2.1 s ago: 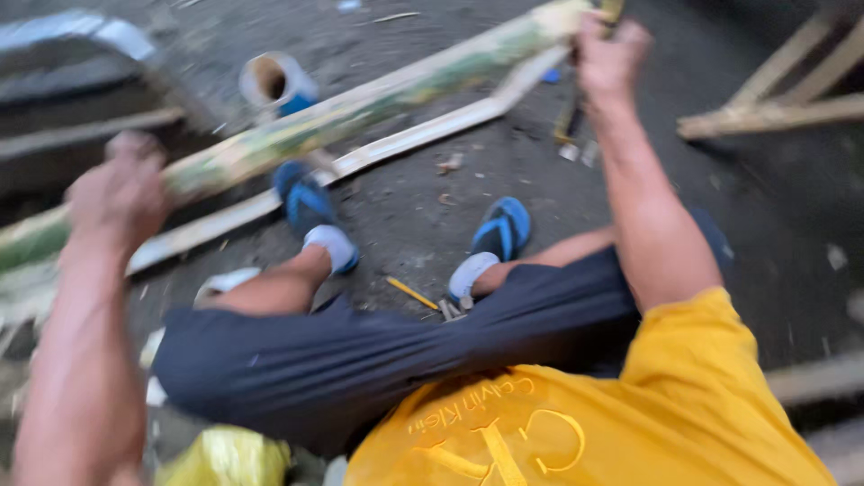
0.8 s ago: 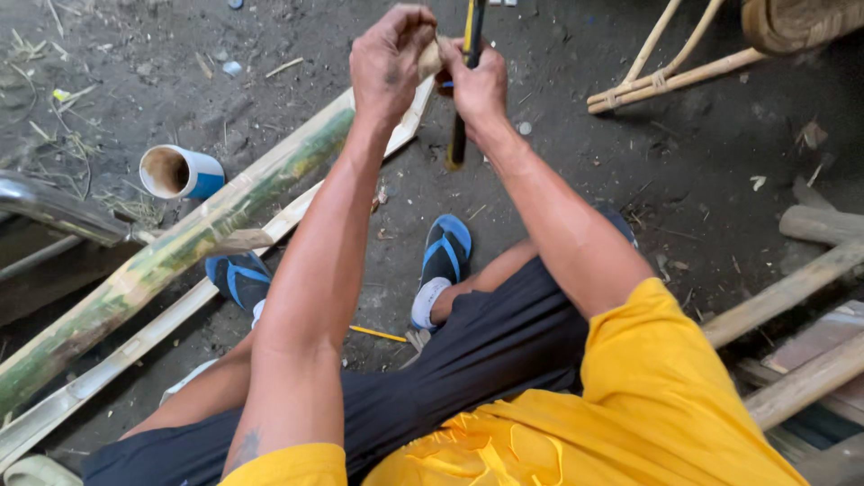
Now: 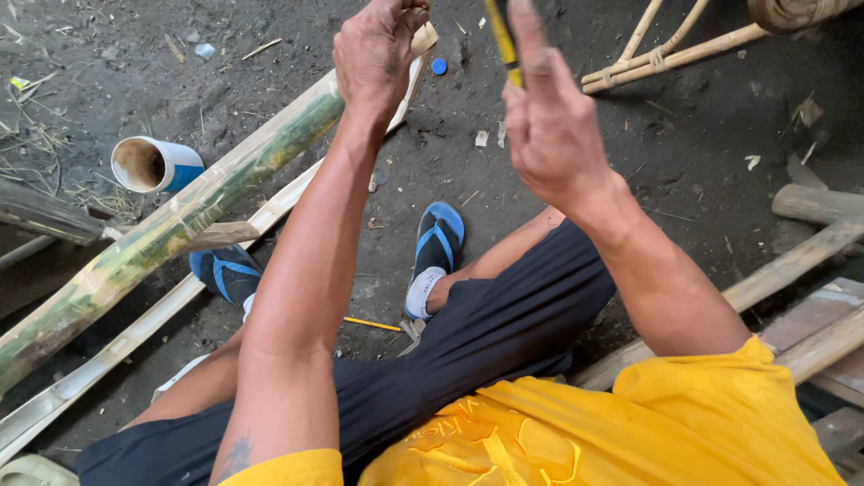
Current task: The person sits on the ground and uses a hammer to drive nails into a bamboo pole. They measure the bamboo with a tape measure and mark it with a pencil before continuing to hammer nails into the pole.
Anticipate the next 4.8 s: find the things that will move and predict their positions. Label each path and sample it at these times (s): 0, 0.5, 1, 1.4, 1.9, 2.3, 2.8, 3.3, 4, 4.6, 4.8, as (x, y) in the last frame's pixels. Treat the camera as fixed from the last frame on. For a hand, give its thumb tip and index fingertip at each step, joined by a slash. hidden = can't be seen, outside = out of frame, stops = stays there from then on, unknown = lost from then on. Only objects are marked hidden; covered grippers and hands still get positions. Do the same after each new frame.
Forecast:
green bamboo pole with attached split-bamboo frame: (159, 238) (162, 229) (161, 241) (157, 239) (159, 244) (163, 245) (166, 238) (168, 239) (162, 251) (250, 182) (246, 153)
claw hammer with yellow and black handle: (506, 40) (478, 38) (505, 62) (512, 77) (614, 67) (628, 52) (772, 112) (720, 70) (509, 18) outside (481, 74)
left hand: (420, 11)/(412, 1) (418, 10)/outside (439, 62)/(403, 17) (431, 61)/(403, 26) (431, 66)/(402, 27) (426, 64)/(402, 28) (421, 71)/(404, 35) (428, 66)/(400, 31) (448, 68)/(418, 22) (133, 221)/(63, 183) (80, 465)/(90, 460)
right hand: (500, 89)/(513, 11) (481, 85)/(481, 5) (506, 85)/(519, 13) (517, 115)/(533, 55) (553, 89)/(606, 20) (564, 94)/(624, 25) (567, 86)/(601, 38) (574, 67)/(568, 60) (486, 46)/(495, 43) outside/(458, 8) outside/(476, 18)

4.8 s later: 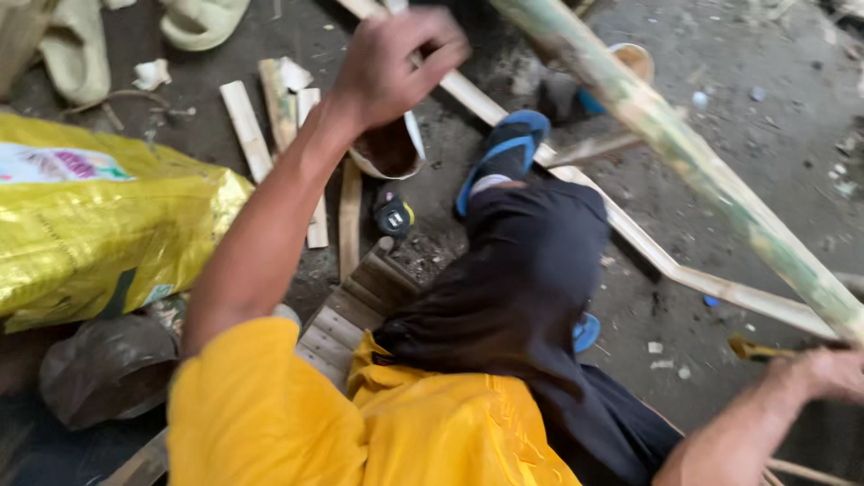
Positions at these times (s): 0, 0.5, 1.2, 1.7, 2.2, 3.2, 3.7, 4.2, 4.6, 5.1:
green bamboo pole with attached split-bamboo frame: (648, 115) (697, 136) (618, 118) (683, 134) (672, 114) (680, 117) (673, 112) (670, 110) (642, 99) (626, 79)
claw hammer with yellow and black handle: (776, 352) (788, 358) (784, 345) (849, 351) (820, 344) outside outside outside outside outside
left hand: (465, 59)/(454, 59) (391, 132)/(395, 136) (400, 145)/(399, 147) (777, 192)/(795, 185) outside outside outside outside (852, 297)/outside (815, 277)/outside
right hand: outside/(840, 349) outside/(843, 349) outside/(863, 351) outside/(833, 336) (836, 331)/(801, 333) outside outside outside outside outside

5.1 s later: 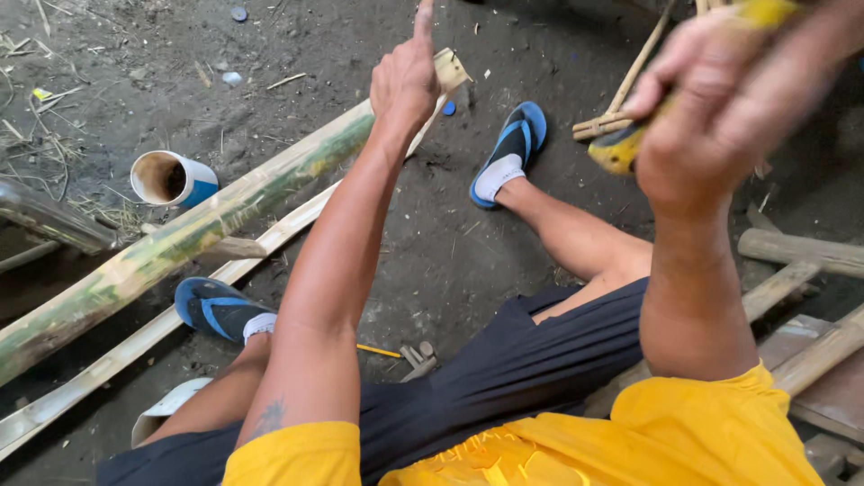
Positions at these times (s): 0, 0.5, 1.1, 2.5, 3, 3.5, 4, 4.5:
green bamboo pole with attached split-bamboo frame: (169, 247) (164, 251) (169, 234) (145, 277) (192, 248) (125, 307) (92, 326) (53, 342)
claw hammer with yellow and black handle: (702, 74) (718, 105) (703, 62) (298, 140) (186, 226) (180, 241) (183, 237) (184, 209)
left hand: (421, 78)/(421, 2) (414, 71)/outside (409, 45)/outside (141, 200)/(132, 201) (193, 474)/(192, 467) (264, 380)/(269, 378) (204, 418)/(208, 409) (158, 285)/(143, 273)
right hand: (636, 60)/(652, 46) (731, 49)/(694, 60) (543, 83)/(561, 84) (298, 186)/(297, 149) (226, 247)/(206, 228) (221, 257)/(179, 236) (235, 261)/(206, 222) (231, 245)/(190, 192)

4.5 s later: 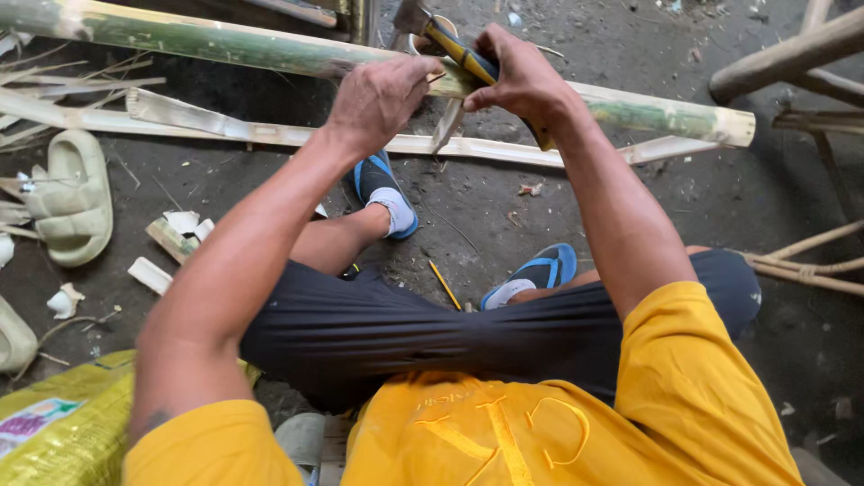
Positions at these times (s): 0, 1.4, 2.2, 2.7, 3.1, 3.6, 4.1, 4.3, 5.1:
green bamboo pole with attached split-bamboo frame: (324, 58) (346, 64) (365, 52) (371, 46) (363, 46) (365, 45) (369, 41) (366, 47) (367, 54)
claw hammer with yellow and black handle: (466, 58) (501, 99) (507, 84) (585, 102) (574, 92) (596, 92) (530, 92) (562, 126) (510, 174)
small metal nail: (436, 77) hidden hidden hidden hidden hidden hidden (482, 63) (482, 63)
left hand: (431, 83)/(434, 66) (460, 75)/(464, 65) (463, 58)/(468, 48) (481, 56)/(482, 47) (478, 53)/(479, 47) (473, 60)/(480, 51) (482, 61)/(480, 57) (476, 97)/(476, 43) (478, 99)/(477, 47)
right hand: (466, 108)/(477, 51) (464, 112)/(473, 113) (468, 94)/(475, 99) (585, 140)/(600, 90) (585, 142)/(594, 95) (577, 131)/(592, 86) (547, 132)/(559, 99) (556, 174)/(541, 168) (511, 188)/(493, 190)

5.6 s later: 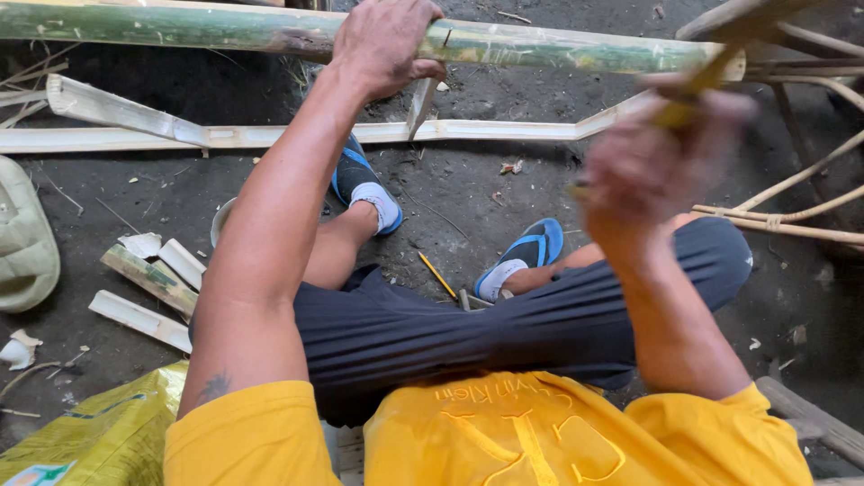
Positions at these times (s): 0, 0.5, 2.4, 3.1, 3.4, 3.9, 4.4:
green bamboo pole with attached split-bamboo frame: (311, 32) (309, 31) (424, 59) (405, 58) (423, 59) (318, 68) (346, 69)
claw hammer with yellow and black handle: (695, 84) (625, 69) (488, 20) (466, 27) (469, 24) (468, 32) (475, 35)
left hand: (446, 73)/(435, 14) (437, 67)/(429, 13) (259, 130)/(243, 124) (287, 246)/(290, 247) (296, 247)/(295, 248) (293, 240)/(287, 240) (293, 240)/(285, 234)
right hand: (587, 109)/(599, 98) (555, 87)/(562, 77) (476, 50)/(482, 46) (452, 53)/(465, 53) (460, 50)/(468, 49) (454, 61)/(474, 57) (465, 70)/(486, 62)

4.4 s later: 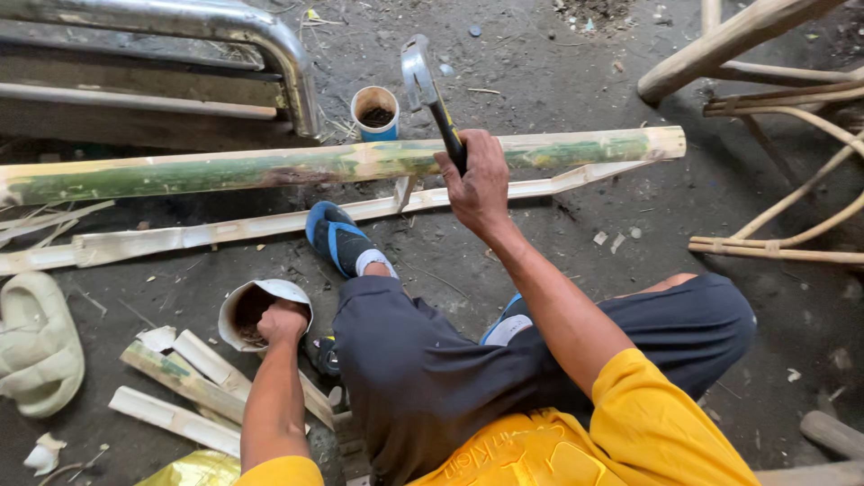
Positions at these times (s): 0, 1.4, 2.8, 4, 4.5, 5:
green bamboo pole with attached split-bamboo frame: (331, 165) (302, 163) (294, 157) (287, 146) (267, 190) (331, 166)
claw hammer with yellow and black handle: (443, 124) (547, 145) (700, 179) (459, 132) (443, 161) (487, 147)
left hand: (296, 312)/(289, 305) (409, 133)/(407, 132) (374, 121)/(364, 125) (373, 106)/(363, 107) (389, 160)/(410, 156) (169, 284)/(119, 190)
right hand: (438, 154)/(456, 145) (550, 192)/(551, 168) (650, 224)/(655, 181) (466, 167)/(484, 157) (455, 203)/(462, 163) (514, 170)/(512, 135)

